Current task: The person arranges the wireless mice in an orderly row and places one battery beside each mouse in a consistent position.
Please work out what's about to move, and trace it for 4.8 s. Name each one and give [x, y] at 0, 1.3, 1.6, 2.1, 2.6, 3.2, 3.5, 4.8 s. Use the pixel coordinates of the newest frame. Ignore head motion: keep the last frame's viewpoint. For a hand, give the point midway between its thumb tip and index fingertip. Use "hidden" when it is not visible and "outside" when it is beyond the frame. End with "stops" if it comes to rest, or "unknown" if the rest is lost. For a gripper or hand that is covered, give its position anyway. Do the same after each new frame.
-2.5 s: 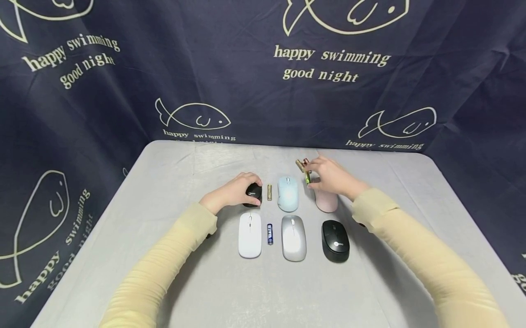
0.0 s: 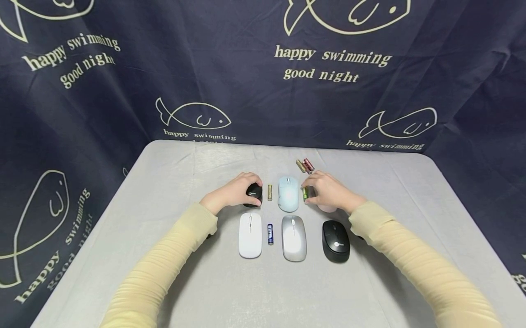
right hand: [309, 195] [309, 190] [309, 186] [310, 178] [311, 172] [310, 167] [309, 166] [305, 166]

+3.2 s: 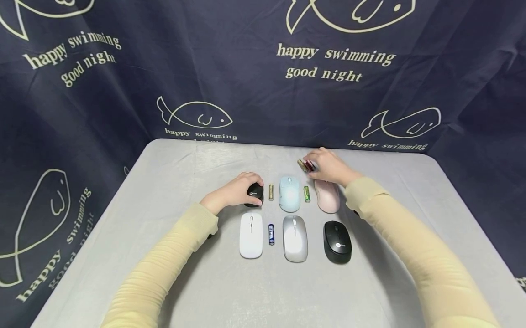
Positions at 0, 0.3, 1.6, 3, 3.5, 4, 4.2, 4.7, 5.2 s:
gold battery: [302, 166] [302, 166] [302, 166] [301, 166] [303, 168] [306, 168] [309, 169] [313, 170] [315, 175]
right hand: [312, 167] [311, 166] [307, 166] [306, 166] [309, 168] [310, 171] [313, 171] [317, 173] [320, 176]

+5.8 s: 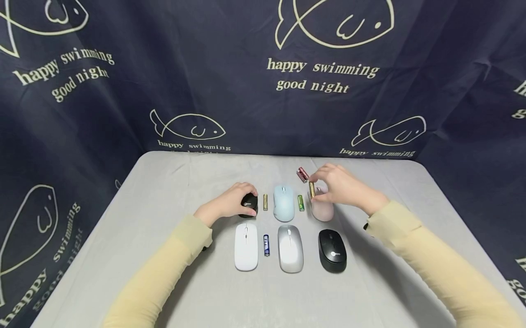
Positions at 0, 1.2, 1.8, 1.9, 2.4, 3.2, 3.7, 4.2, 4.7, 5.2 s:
gold battery: [312, 190] [316, 215] [314, 226] [314, 229] [314, 238] [308, 244] stops
right hand: [317, 191] [321, 217] [319, 230] [319, 231] [319, 240] [314, 246] [313, 248] [313, 248] [313, 248] [314, 243]

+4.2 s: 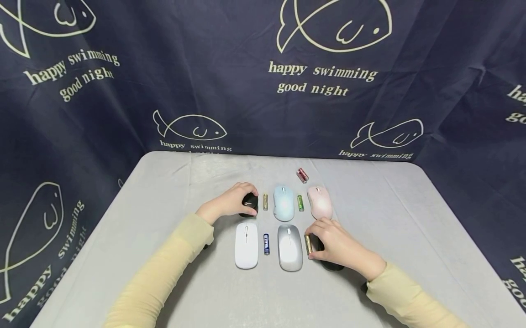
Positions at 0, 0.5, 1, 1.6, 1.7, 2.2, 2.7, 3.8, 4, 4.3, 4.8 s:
right hand: [313, 246] [312, 246] [314, 242] [319, 217] [320, 211] [321, 186] [317, 172] [312, 169] [310, 170] [306, 174] [305, 178]

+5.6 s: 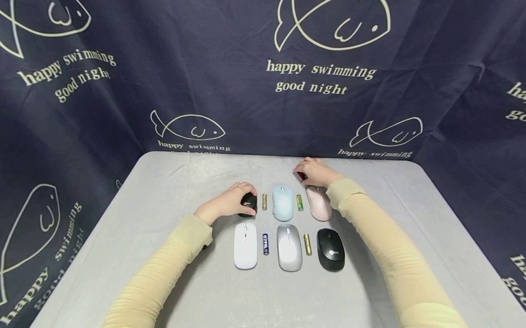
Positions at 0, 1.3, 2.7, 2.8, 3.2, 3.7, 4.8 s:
red battery: [299, 177] [304, 173] [324, 168] [324, 168] [328, 176] [334, 184] [340, 200]
right hand: [302, 178] [307, 174] [327, 169] [329, 171] [332, 177] [338, 185] [344, 201]

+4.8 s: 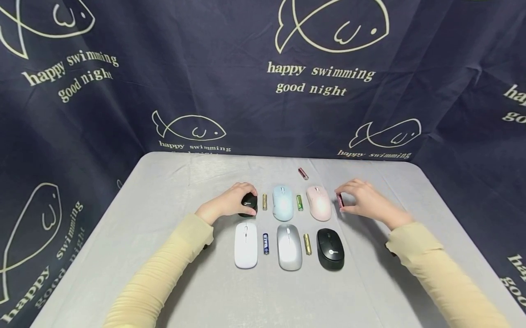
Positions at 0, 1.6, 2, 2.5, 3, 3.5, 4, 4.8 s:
right hand: [344, 201] [340, 201] [337, 190] [325, 179] [316, 174] [309, 171] stops

